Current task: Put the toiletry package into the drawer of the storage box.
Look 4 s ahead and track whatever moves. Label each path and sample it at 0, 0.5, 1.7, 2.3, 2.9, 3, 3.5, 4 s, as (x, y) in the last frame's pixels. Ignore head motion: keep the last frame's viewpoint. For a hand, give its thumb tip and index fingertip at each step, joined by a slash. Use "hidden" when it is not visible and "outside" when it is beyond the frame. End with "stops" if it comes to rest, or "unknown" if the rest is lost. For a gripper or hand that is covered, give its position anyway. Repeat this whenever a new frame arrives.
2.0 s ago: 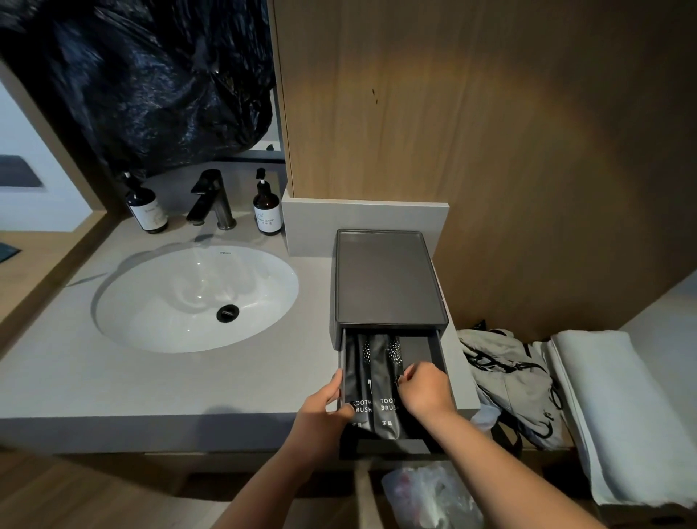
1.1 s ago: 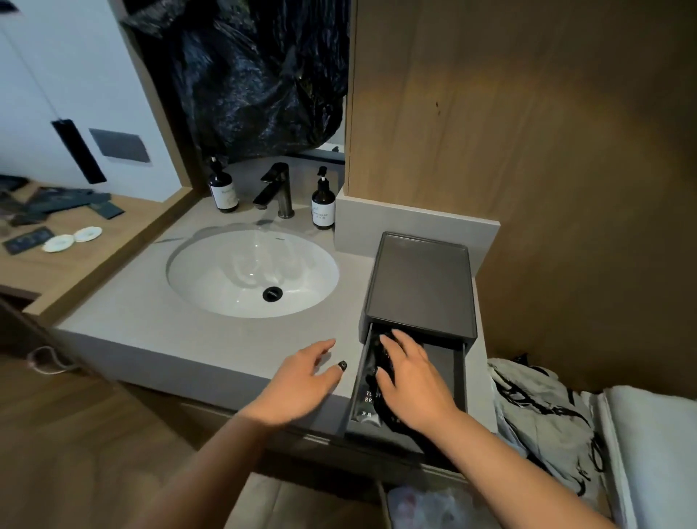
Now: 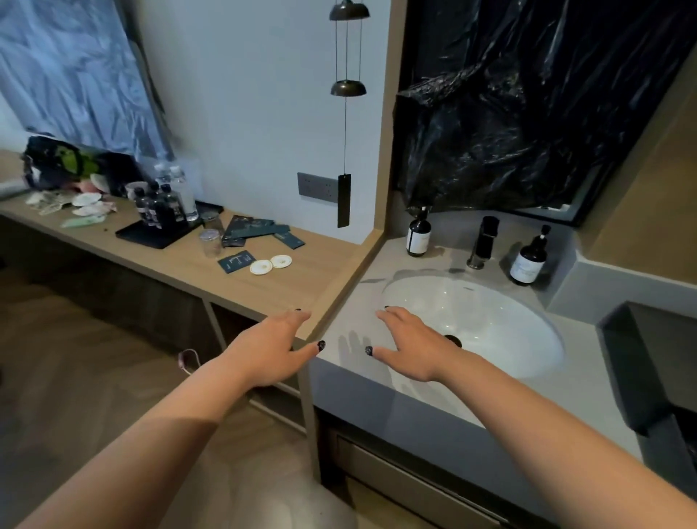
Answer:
long teal toiletry packet: (259, 230) (259, 230) (259, 230) (259, 230) (260, 228) (265, 230) (276, 238) (252, 202)
left hand: (322, 342)/(313, 304) (288, 285)/(282, 264) (220, 241)/(223, 231) (225, 217)/(227, 208) (239, 212)/(247, 206) (245, 218)/(253, 214) (254, 231)/(257, 228) (231, 200)/(230, 197)
right hand: (371, 346)/(378, 305) (310, 283)/(316, 255) (248, 237)/(261, 227) (247, 217)/(259, 212) (248, 215)/(259, 214) (252, 217)/(264, 217) (263, 228)/(275, 229) (261, 222)/(270, 225)

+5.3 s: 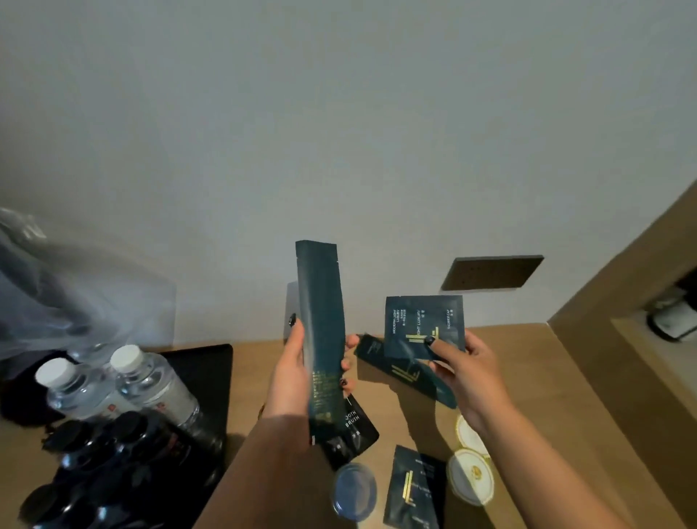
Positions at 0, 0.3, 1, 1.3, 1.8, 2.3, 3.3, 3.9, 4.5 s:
long teal toiletry packet: (323, 338) (401, 386) outside outside outside outside outside outside outside
square teal shower cap packet: (425, 326) (515, 367) outside hidden hidden outside outside outside outside
left hand: (306, 314)/(352, 329) (424, 371)/(423, 363) outside outside unknown
right hand: (431, 341)/(434, 328) (526, 371)/(523, 358) outside unknown

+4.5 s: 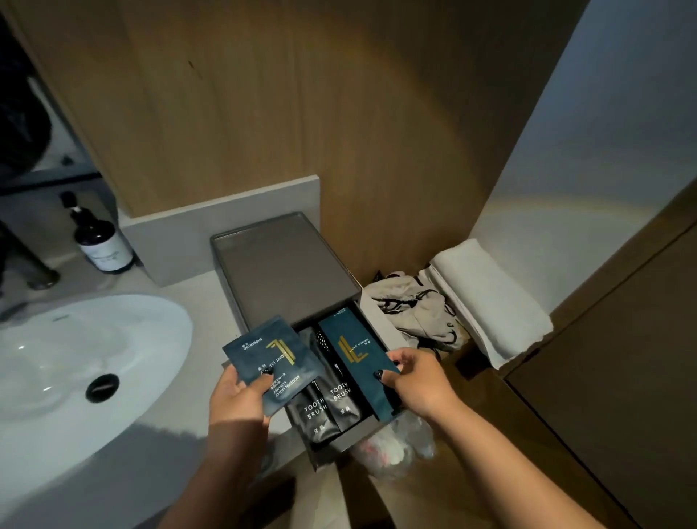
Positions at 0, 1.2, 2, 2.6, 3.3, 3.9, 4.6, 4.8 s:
long teal toiletry packet: (360, 361) (347, 341) (366, 369) stops
square teal shower cap packet: (273, 363) (284, 383) (343, 362) (365, 389) (344, 350) (340, 332) stops
left hand: (271, 378)/(268, 354) (295, 415)/(285, 371) (336, 402)/(312, 350) (336, 362)/(345, 346) (338, 377)/(332, 351) (337, 343)/(319, 322) (339, 363)/(327, 334) (352, 411)/(335, 382)
right hand: (381, 376)/(378, 364) (357, 378)/(349, 351) (373, 373)/(369, 360) (390, 349)/(373, 339) (401, 355)/(396, 338) (412, 368)/(408, 352) (406, 371)/(396, 359) (398, 387)/(385, 370)

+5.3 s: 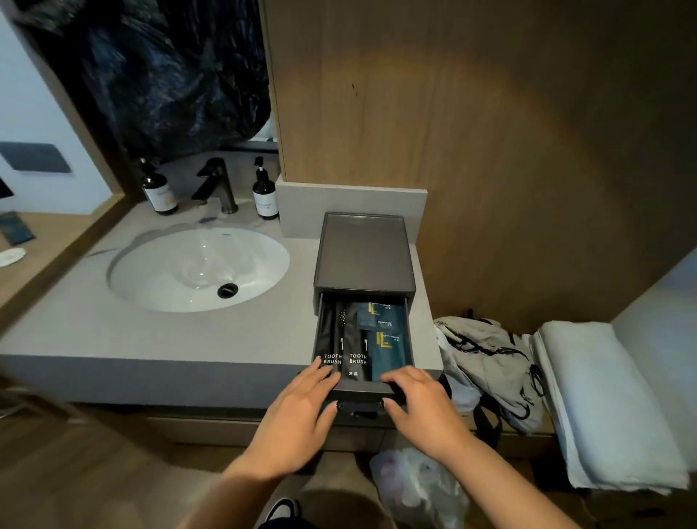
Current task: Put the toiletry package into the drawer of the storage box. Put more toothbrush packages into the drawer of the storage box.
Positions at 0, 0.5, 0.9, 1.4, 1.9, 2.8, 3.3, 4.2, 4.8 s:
left hand: (341, 399)/(344, 361) (253, 370)/(248, 320) (62, 384)/(66, 333) outside outside outside outside outside outside
right hand: (380, 392)/(376, 365) (285, 364)/(294, 325) (107, 379)/(132, 335) outside/(10, 326) outside outside outside outside outside

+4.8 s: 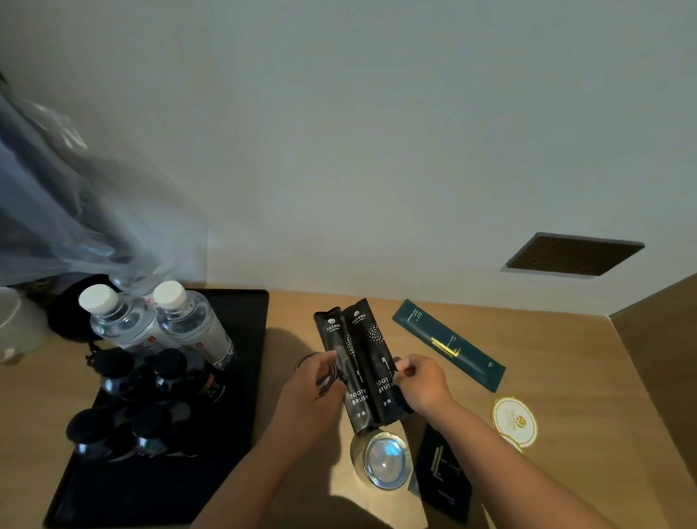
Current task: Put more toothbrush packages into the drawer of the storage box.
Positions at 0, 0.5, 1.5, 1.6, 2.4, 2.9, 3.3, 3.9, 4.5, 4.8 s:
black toothbrush package: (376, 362) (364, 366) (285, 384) (288, 383) (526, 458) outside outside outside outside outside
black toothbrush package: (345, 368) (345, 368) (352, 359) (354, 352) outside outside hidden hidden hidden hidden
left hand: (341, 380)/(343, 354) (367, 370)/(367, 353) (284, 388)/(291, 369) (287, 387)/(294, 367) (553, 483)/(565, 466) outside outside unknown
right hand: (398, 373)/(392, 373) (390, 394)/(382, 392) (358, 389)/(361, 372) (366, 381)/(367, 369) outside/(647, 528) outside unknown

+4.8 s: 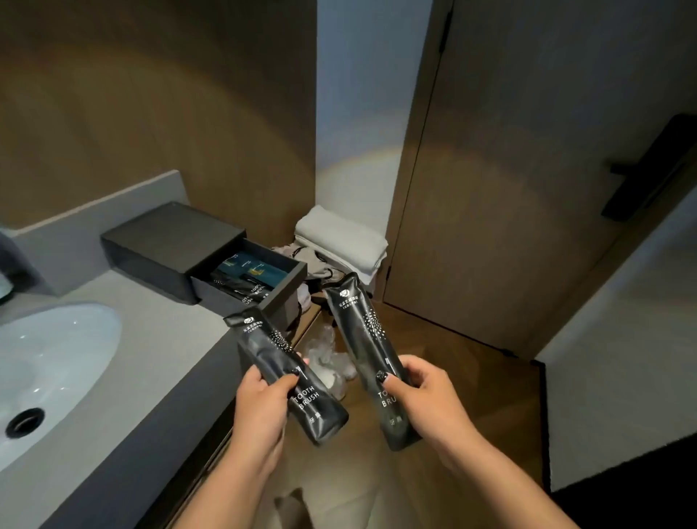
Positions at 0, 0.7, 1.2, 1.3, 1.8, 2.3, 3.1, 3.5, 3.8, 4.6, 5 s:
black toothbrush package: (285, 374) (217, 311) (187, 307) (186, 306) (201, 301) (204, 291) (276, 242) (277, 250) (256, 265) (250, 280) (248, 284)
black toothbrush package: (372, 360) (289, 255) (230, 246) (228, 247) (231, 243) (249, 235) stops
left hand: (297, 378)/(297, 359) (212, 301)/(221, 295) (180, 302)/(185, 296) (180, 300)/(186, 295) (193, 297)/(200, 297) (208, 284)/(211, 294) (233, 273)/(224, 263) (231, 291)/(209, 276) (235, 300)/(203, 286) (238, 291)/(196, 298) (239, 295)/(205, 297)
right hand: (385, 380)/(377, 371) (307, 279)/(303, 283) (245, 277)/(242, 277) (240, 280)/(235, 281) (241, 284)/(243, 283) (242, 277)/(242, 277) (298, 245)/(289, 245) (291, 253)/(284, 254) (266, 267)/(262, 262) (263, 278)/(265, 273) (259, 278)/(252, 275)

